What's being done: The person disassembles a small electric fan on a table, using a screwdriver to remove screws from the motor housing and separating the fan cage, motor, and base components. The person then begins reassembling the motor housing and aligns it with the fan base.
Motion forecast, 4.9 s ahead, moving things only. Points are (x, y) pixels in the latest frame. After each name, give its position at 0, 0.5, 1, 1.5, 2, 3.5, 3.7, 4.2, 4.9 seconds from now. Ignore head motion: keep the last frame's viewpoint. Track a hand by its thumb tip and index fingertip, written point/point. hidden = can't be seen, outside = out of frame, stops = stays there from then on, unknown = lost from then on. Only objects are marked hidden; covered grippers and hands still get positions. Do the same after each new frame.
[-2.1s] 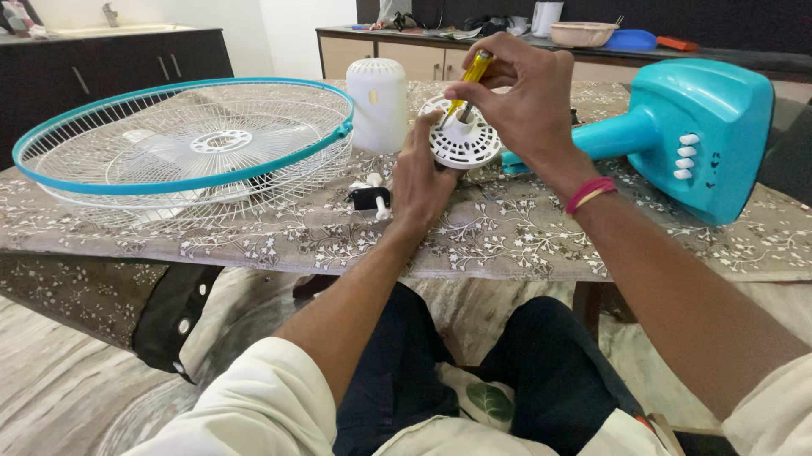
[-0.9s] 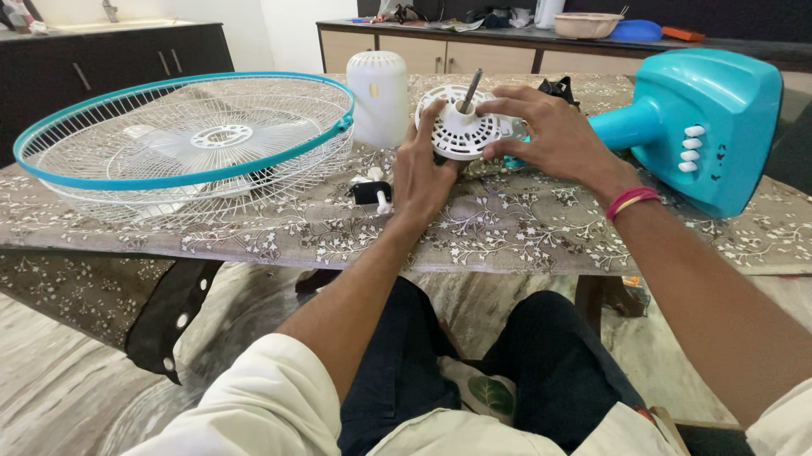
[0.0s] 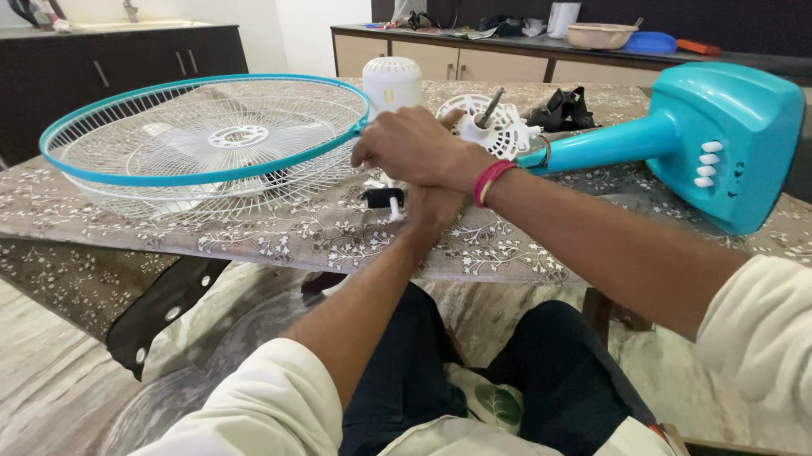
yellow-handled screwdriver: hidden hidden hidden hidden (467, 93) (508, 133) (504, 135) (501, 136) (489, 146)
white vented fan motor housing with shaft: (483, 129) (482, 137) (483, 137) (483, 137) (477, 145) (469, 134) stops
left hand: (475, 164)/(454, 133) (473, 179)/(441, 137) (474, 189)/(451, 154) (478, 181)/(442, 133) (472, 170)/(440, 119) (475, 161)/(451, 109) (476, 162)/(451, 112) stops
right hand: (368, 164)/(362, 164) (359, 176)/(348, 182) (359, 187)/(357, 186) (361, 191)/(358, 189) (439, 106)/(439, 95) (488, 148)/(487, 133) (484, 146)/(486, 133) stops

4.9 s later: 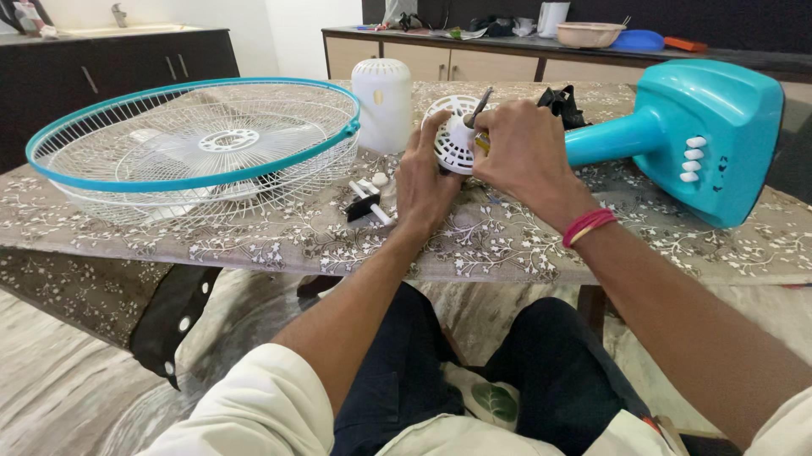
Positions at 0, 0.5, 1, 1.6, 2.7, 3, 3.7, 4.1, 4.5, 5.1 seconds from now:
yellow-handled screwdriver: (482, 143) (505, 137) (528, 131) (508, 156) (520, 136) (512, 133) (495, 137) (489, 147) (508, 132) (533, 131)
right hand: (474, 146)/(478, 128) (470, 135)/(488, 140) (489, 148)/(500, 137) (472, 150)/(478, 137) (483, 148)/(485, 136) (482, 150)/(485, 141) (475, 148)/(478, 137) (471, 146)/(476, 135) (469, 146)/(496, 151) (484, 145)/(501, 141)

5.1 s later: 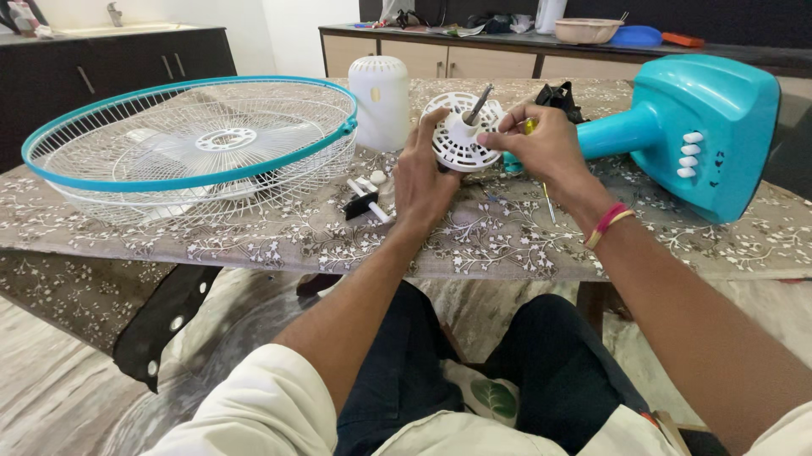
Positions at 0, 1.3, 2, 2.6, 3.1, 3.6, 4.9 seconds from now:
yellow-handled screwdriver: (530, 129) (558, 138) (518, 108) (512, 106) (509, 110) (499, 107) (502, 110)
right hand: (482, 143)/(499, 139) (544, 78)/(544, 80) (536, 80)/(537, 67) (533, 80)/(528, 70) (524, 85)/(518, 75) (508, 93)/(502, 43) (502, 91)/(502, 61)

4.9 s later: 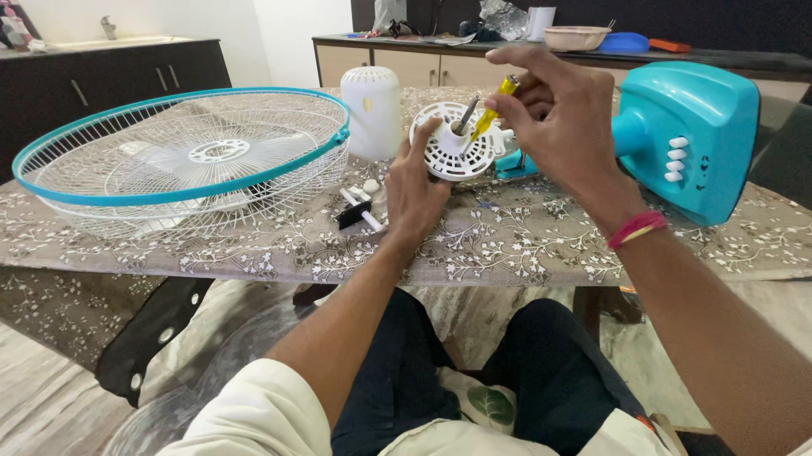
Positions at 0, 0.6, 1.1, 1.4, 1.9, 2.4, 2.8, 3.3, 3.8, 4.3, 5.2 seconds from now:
yellow-handled screwdriver: (488, 117) (491, 120) (491, 123) (492, 119) (493, 116) (499, 125) (498, 125) (532, 122) (378, 149) hidden hidden
white vented fan motor housing with shaft: (455, 141) (455, 138) (456, 139) (454, 139) (456, 138) (455, 138) (457, 138) (457, 144) (492, 156) (488, 158) (501, 156)
left hand: (446, 174)/(438, 120) (452, 168)/(437, 117) (455, 169)/(440, 119) (453, 170)/(439, 118) (451, 171)/(437, 117) (451, 171)/(438, 117) (451, 169)/(438, 117) (450, 173)/(444, 119) (454, 198)/(461, 171) (483, 189)/(481, 137) (485, 198)/(483, 144)
right hand: (489, 98)/(488, 69) (482, 99)/(489, 80) (483, 106)/(490, 83) (497, 103)/(486, 76) (497, 96)/(496, 83) (487, 104)/(515, 101) (488, 109)/(508, 109) (541, 37)/(526, 77) (378, 164)/(359, 165) (350, 190)/(343, 189) (352, 150)/(359, 152)

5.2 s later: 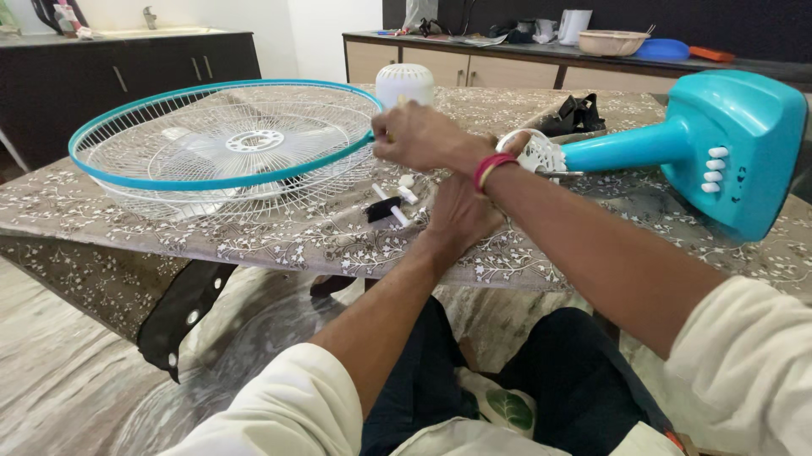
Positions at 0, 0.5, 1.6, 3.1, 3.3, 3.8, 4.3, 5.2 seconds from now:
yellow-handled screwdriver: hidden hidden hidden (546, 102) (573, 93) (543, 85) (534, 89) (532, 89)
white vented fan motor housing with shaft: (530, 156) (499, 142) (479, 133) stops
left hand: (512, 198)/(513, 144) (491, 172)/(485, 112) (484, 171)/(459, 121) (477, 170)/(459, 123) (479, 169)/(458, 123) (469, 170)/(457, 124) (476, 168)/(458, 122) (478, 170)/(459, 123)

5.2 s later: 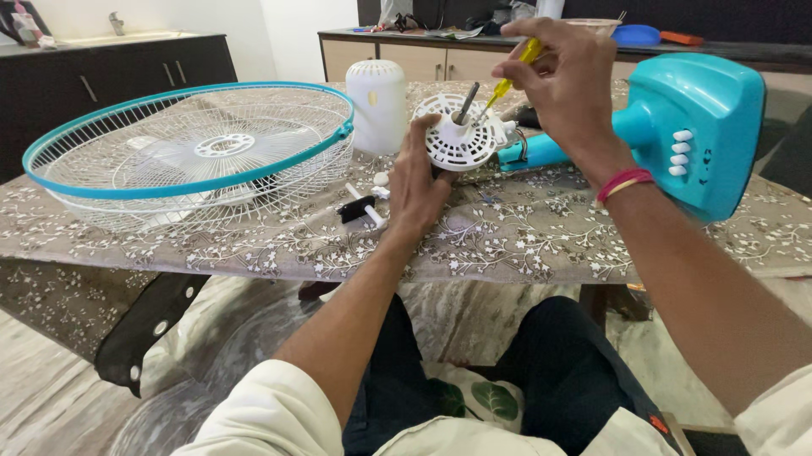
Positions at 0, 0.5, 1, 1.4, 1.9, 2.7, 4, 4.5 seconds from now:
yellow-handled screwdriver: (505, 85) (507, 89) (454, 52) (368, 162) (349, 180) (499, 59) (478, 84) (481, 88)
white vented fan motor housing with shaft: (457, 132) (457, 133) (464, 140) (493, 147) (487, 146) (466, 136) stops
left hand: (458, 168)/(435, 122) (455, 169)/(433, 120) (449, 185)/(447, 124) (461, 190)/(478, 148) (463, 189)/(475, 135) (451, 177)/(440, 117) (453, 171)/(433, 114) (456, 169)/(433, 114)
right hand: (502, 63)/(501, 29) (495, 63)/(520, 61) (456, 30)/(455, 20) (377, 186)/(359, 183) (360, 190)/(351, 192) (474, 86)/(466, 80) (469, 101)/(452, 99) (466, 110)/(458, 102)

